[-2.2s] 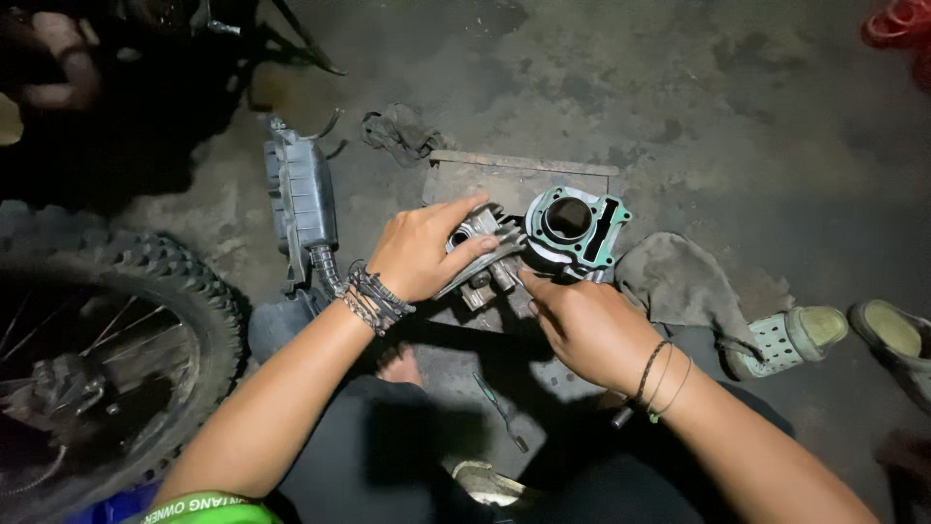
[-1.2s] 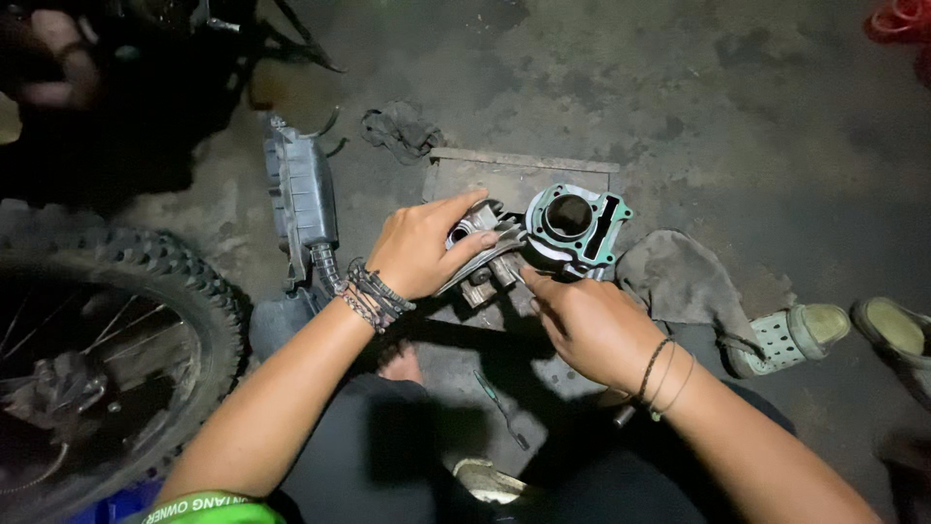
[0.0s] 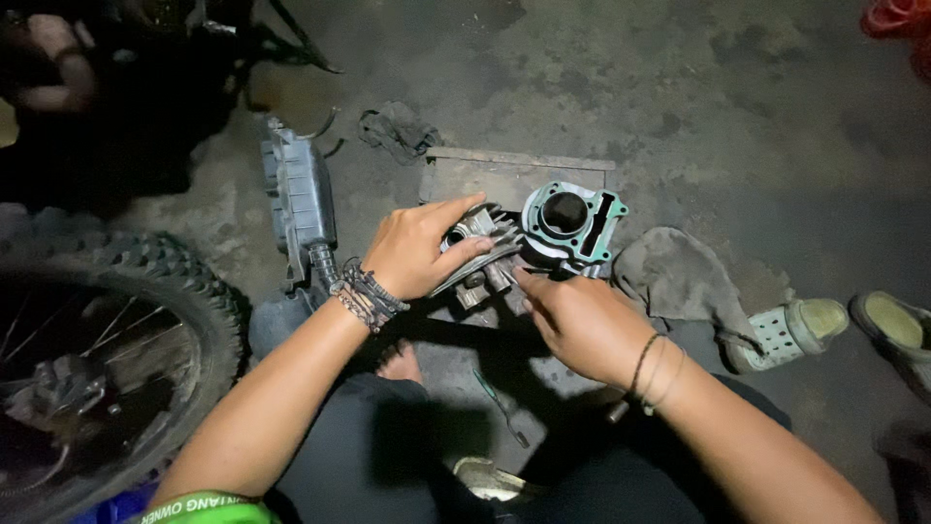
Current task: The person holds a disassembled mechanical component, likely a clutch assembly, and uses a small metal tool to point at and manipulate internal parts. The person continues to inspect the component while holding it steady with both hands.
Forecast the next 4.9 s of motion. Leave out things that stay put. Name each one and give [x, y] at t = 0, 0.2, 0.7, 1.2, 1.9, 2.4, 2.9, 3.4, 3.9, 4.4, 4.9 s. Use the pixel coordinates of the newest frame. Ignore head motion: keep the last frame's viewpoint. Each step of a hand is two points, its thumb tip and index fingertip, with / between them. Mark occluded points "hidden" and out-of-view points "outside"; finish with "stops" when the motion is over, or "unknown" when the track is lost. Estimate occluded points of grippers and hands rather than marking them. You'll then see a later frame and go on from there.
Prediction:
right hand: [530, 305]/[521, 285] [533, 302]/[520, 280] [541, 309]/[525, 285] [540, 307]/[525, 288] [537, 307]/[519, 278] [533, 305]/[525, 291] [529, 297]/[517, 272] [534, 300]/[528, 288] [540, 298]/[532, 291] [535, 289]/[526, 279] [539, 290]/[525, 266]

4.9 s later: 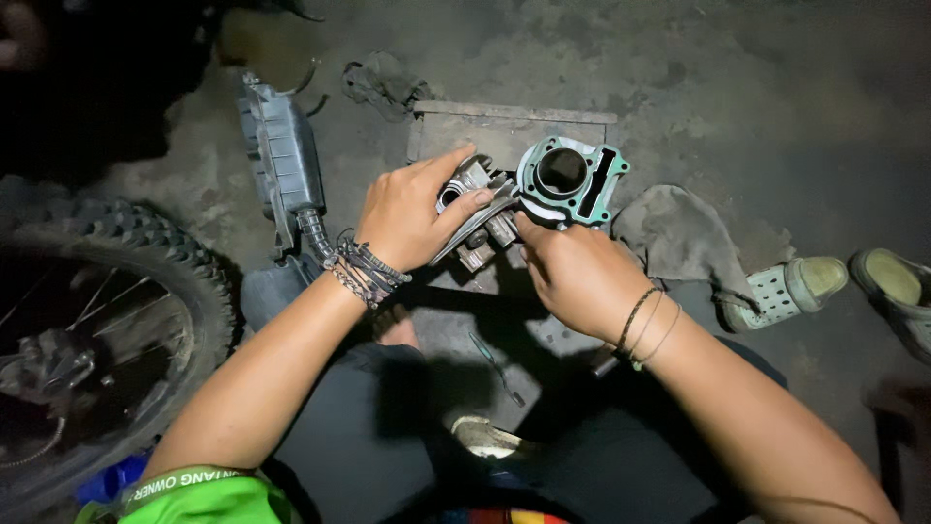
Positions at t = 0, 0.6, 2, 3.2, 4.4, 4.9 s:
finned metal cylinder head: [476, 214] [468, 215] [448, 209] [449, 206] [445, 203] [442, 200]
thin metal T-handle tool: [514, 229] [507, 230] [477, 230] [482, 229] [471, 217] [473, 218]
left hand: [482, 194]/[472, 149] [470, 194]/[471, 149] [443, 186]/[443, 157] [449, 180]/[448, 157] [438, 170]/[440, 152] [432, 164]/[436, 149]
right hand: [535, 254]/[521, 228] [526, 259]/[515, 239] [523, 270]/[490, 241] [521, 267]/[488, 235] [511, 256]/[480, 223] [515, 254]/[482, 221]

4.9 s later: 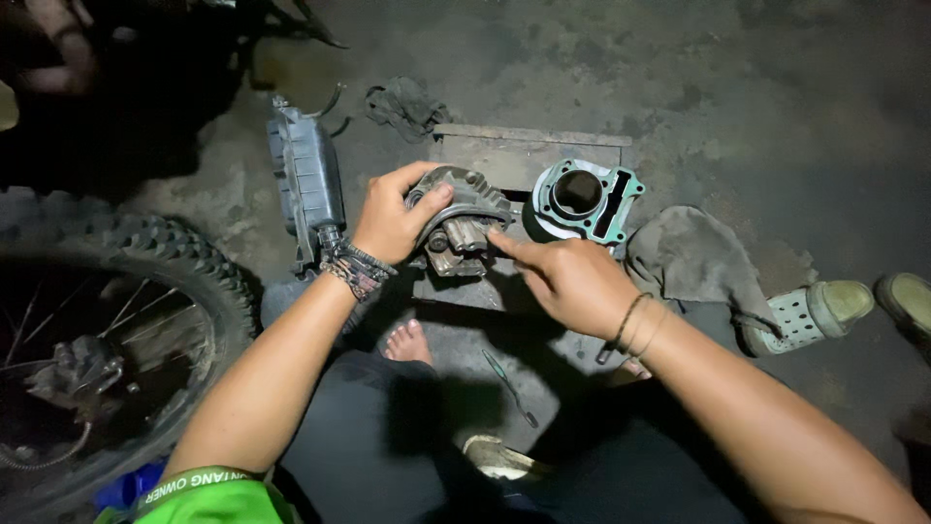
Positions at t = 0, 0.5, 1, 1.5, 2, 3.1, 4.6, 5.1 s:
left hand: [451, 185]/[455, 171] [459, 187]/[459, 174] [457, 191]/[456, 176] [474, 202]/[469, 176] [472, 201]/[467, 181] [465, 191]/[466, 173] [454, 197]/[458, 177] [453, 193]/[459, 175]
right hand: [531, 273]/[499, 240] [514, 259]/[486, 235] [523, 265]/[493, 246] [521, 261]/[497, 241] [532, 276]/[508, 255] [532, 275]/[506, 254] [518, 272]/[494, 249] [516, 271]/[489, 246]

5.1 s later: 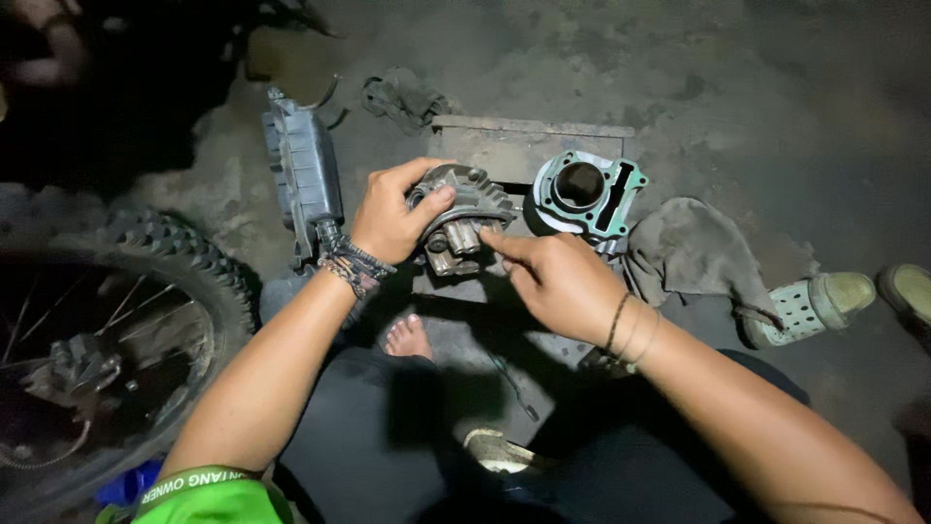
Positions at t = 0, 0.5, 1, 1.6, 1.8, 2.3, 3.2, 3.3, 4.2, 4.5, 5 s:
thin metal T-handle tool: [492, 247] [503, 253] [502, 255] [490, 230] [487, 231] [486, 235] [484, 230] [485, 230] [483, 232] [486, 233] [488, 222]
right hand: [517, 266]/[489, 240] [517, 262]/[490, 233] [517, 273]/[496, 241] [534, 255]/[504, 234] [535, 257]/[502, 241] [538, 263]/[500, 249] [533, 262]/[495, 239] [538, 262]/[496, 241] [536, 268]/[497, 243] [540, 264]/[499, 244] [540, 251]/[502, 234]

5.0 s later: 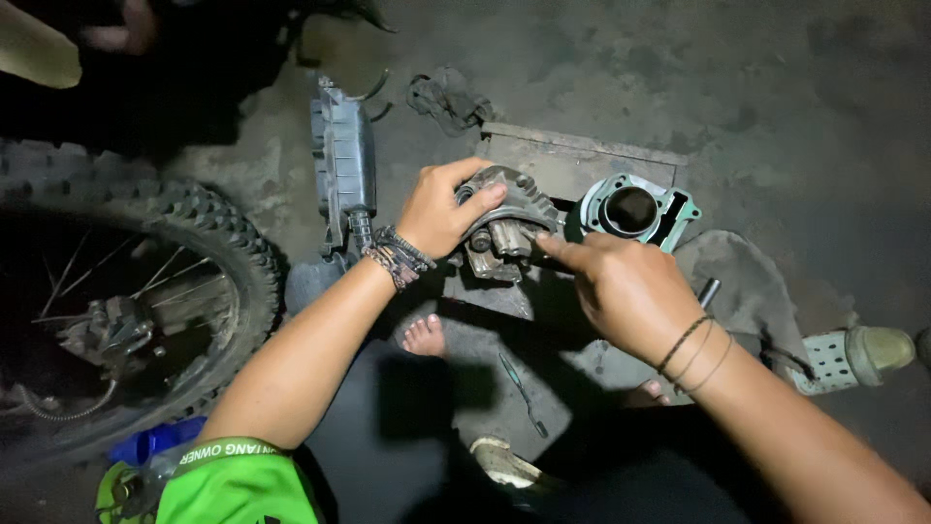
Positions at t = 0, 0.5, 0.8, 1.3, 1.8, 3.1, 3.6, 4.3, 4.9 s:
right hand: [585, 273]/[546, 250] [576, 267]/[536, 244] [571, 271]/[534, 240] [570, 268]/[536, 247] [566, 267]/[534, 245] [569, 267]/[538, 244] [565, 268]/[533, 246] [568, 267]/[535, 250] [572, 264]/[539, 248]

